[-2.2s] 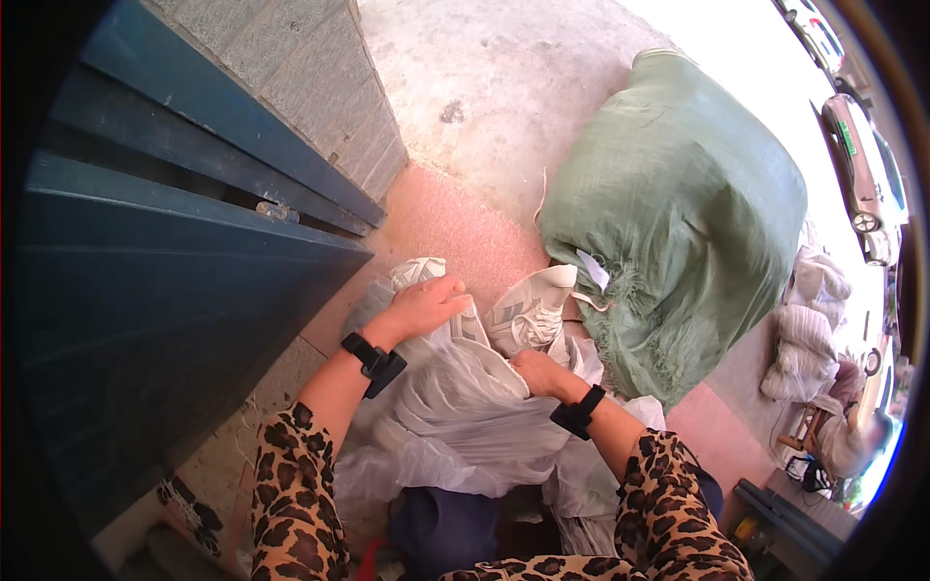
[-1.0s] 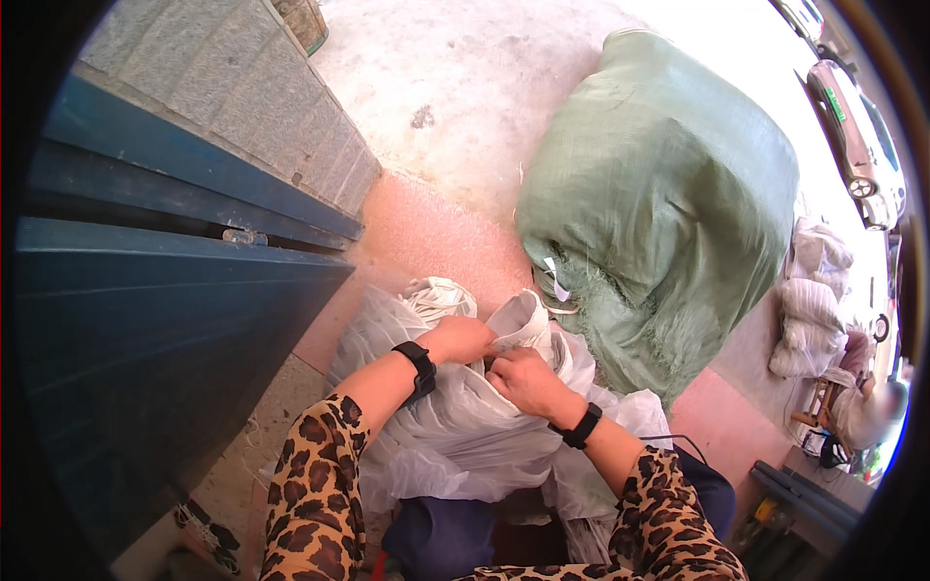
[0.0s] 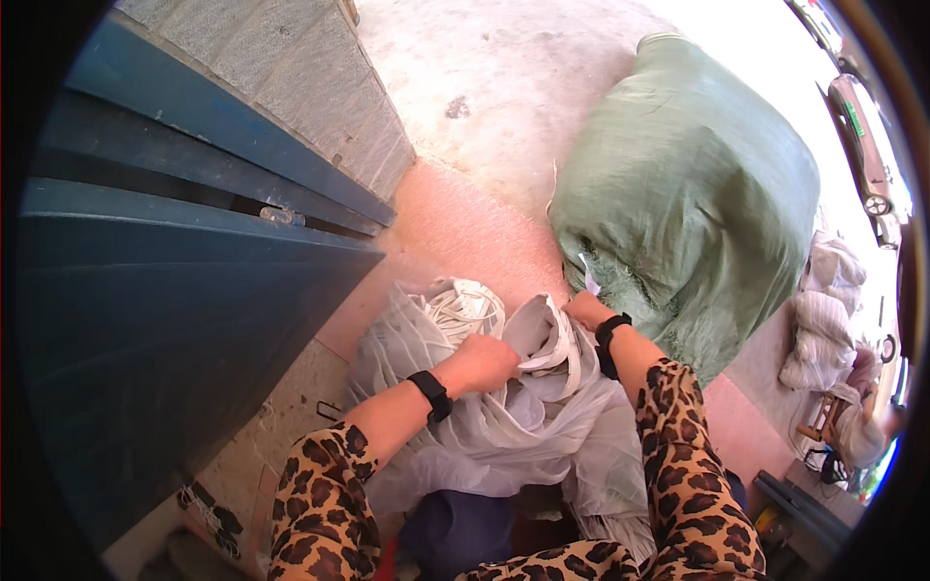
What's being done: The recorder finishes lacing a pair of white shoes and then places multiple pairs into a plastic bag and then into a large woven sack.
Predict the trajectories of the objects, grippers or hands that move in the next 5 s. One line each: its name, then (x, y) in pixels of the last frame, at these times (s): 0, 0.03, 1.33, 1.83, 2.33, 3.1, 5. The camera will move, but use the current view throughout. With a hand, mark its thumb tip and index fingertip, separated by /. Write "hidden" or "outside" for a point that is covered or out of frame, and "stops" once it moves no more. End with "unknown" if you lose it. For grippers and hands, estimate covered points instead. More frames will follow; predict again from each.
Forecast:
translucent white plastic bag: (480, 414) (478, 415) (409, 402) (423, 399) (436, 497) hidden outside
stack of white shoe uppers: (545, 341) (545, 341) (545, 341) (545, 341) (555, 412) (584, 537) hidden
left hand: (503, 378)/(494, 373) (500, 380)/(490, 377) (335, 417)/(297, 408) (271, 366)/(279, 376) (168, 398)/(179, 425) unknown
right hand: (550, 306)/(552, 315) (553, 301)/(557, 312) (489, 407)/(514, 403) (489, 412)/(524, 408) (721, 350)/(729, 388) unknown

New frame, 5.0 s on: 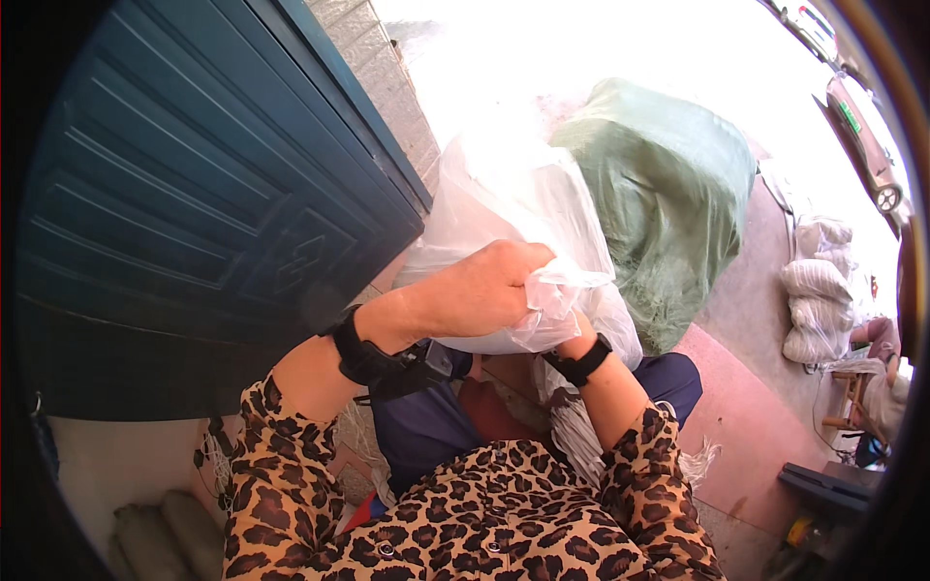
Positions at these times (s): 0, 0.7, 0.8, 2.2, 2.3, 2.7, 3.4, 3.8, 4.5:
translucent white plastic bag: (516, 240) (505, 255) (502, 257) (537, 273) (537, 272) (519, 249) (509, 232) (544, 249) (550, 252)
left hand: (548, 280)/(543, 290) (502, 239)/(483, 208) (495, 208)/(499, 207) (568, 302)/(561, 281) (569, 306)/(563, 283) (576, 302)/(590, 262) (564, 279)/(521, 199) (591, 293)/(549, 238) (613, 300)/(584, 237)
right hand: (542, 271)/(513, 261) (543, 182)/(530, 178) (538, 160)/(529, 160) (545, 271)/(539, 238) (550, 268)/(541, 239) (580, 245)/(547, 239) (588, 110)/(603, 161) (633, 200)/(638, 237) (646, 228)/(637, 255)

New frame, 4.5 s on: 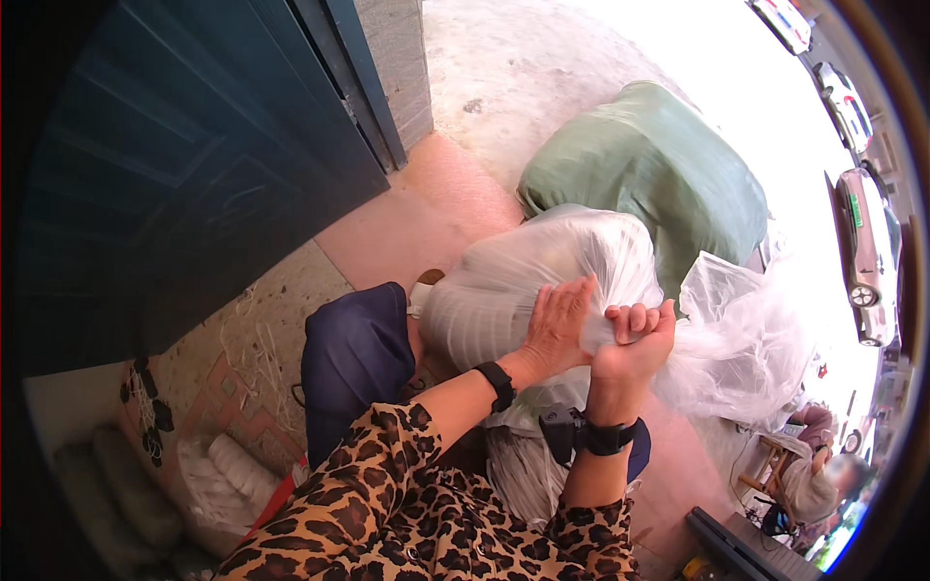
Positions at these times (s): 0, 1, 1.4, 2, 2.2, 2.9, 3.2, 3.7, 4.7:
translucent white plastic bag: (545, 288) (543, 286) (553, 287) (571, 306) (586, 296) (561, 293) stops
left hand: (596, 354)/(588, 279) (618, 317)/(608, 317) (614, 315)/(606, 311) (587, 336)/(598, 322) (616, 338)/(622, 326) (593, 334)/(591, 325) (594, 327)/(593, 315) (591, 329)/(587, 316) (606, 307)/(597, 324)
right hand: (668, 304)/(650, 335) (617, 358)/(628, 333) (625, 351)/(635, 329) (601, 354)/(597, 328) (611, 357)/(617, 332) (652, 337)/(652, 345) (598, 378)/(605, 389) (601, 376)/(611, 383) (641, 317)/(653, 318)

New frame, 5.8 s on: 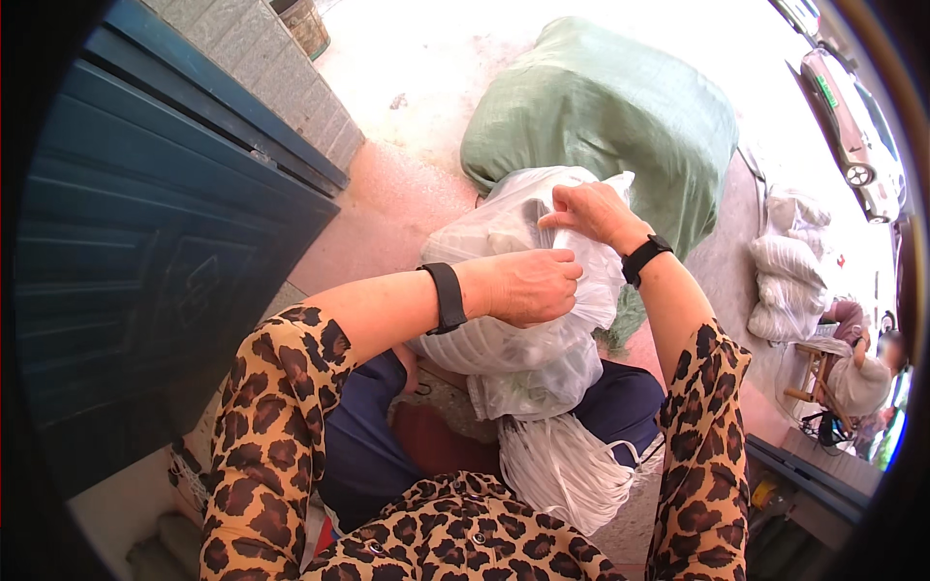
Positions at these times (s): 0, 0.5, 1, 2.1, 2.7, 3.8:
left hand: (546, 308)/(545, 302) (558, 268)/(550, 272) (564, 278)/(553, 284) (544, 287)/(558, 277) (541, 290)/(546, 278) (545, 279)/(542, 280)
right hand: (545, 223)/(567, 210) (578, 257)/(599, 257) (528, 321)/(534, 314) (549, 293)/(548, 261) (554, 278)/(558, 270) (534, 302)/(544, 270)

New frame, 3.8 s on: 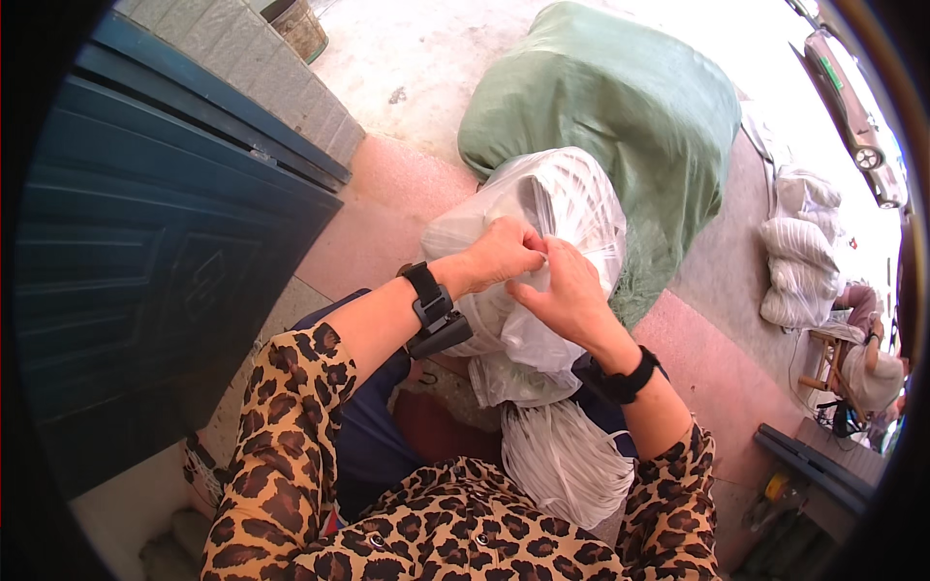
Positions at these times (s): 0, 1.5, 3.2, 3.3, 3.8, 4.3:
translucent white plastic bag: (530, 240) (519, 242) (201, 561) (235, 573) hidden hidden
left hand: (540, 260)/(538, 260) (570, 267)/(547, 267) outside (218, 576)/(227, 578) (195, 408)/(199, 404) (475, 386)/(477, 365)
right hand: (529, 282)/(538, 250) (623, 238)/(631, 230) (201, 434)/(203, 413) (223, 328)/(236, 308) (670, 233)/(649, 211) (730, 354)/(724, 347)

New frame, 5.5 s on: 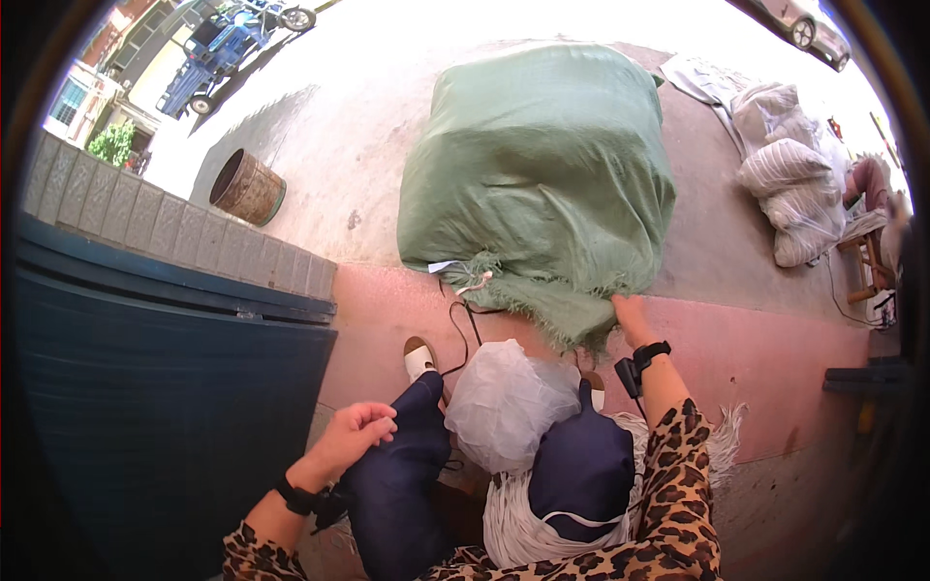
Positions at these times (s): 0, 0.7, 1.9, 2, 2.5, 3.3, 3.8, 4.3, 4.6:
large green woven sack: (541, 182) (525, 220) (534, 237) (531, 230) (530, 216) (515, 216) (513, 224) (526, 219) (525, 215)
plastic-wrapped bundle of shoe uppers: hidden hidden hidden hidden (499, 272) (499, 272) (499, 272) (499, 272) (535, 257)
left hand: (386, 421)/(391, 415) (423, 268)/(424, 296) (399, 349)/(386, 348) (443, 321)/(411, 285) (368, 221)/(370, 217) (452, 245)/(449, 233) (458, 261)/(442, 219) (500, 307)/(508, 284) (497, 299)/(511, 281)
right hand: (610, 297)/(614, 302) (621, 366)/(613, 378) (753, 190)/(740, 189) (727, 117)/(711, 123) (677, 203)/(689, 180) (563, 187)/(578, 159) (603, 308)/(609, 286) (641, 230)/(634, 213) (616, 231)/(621, 221)

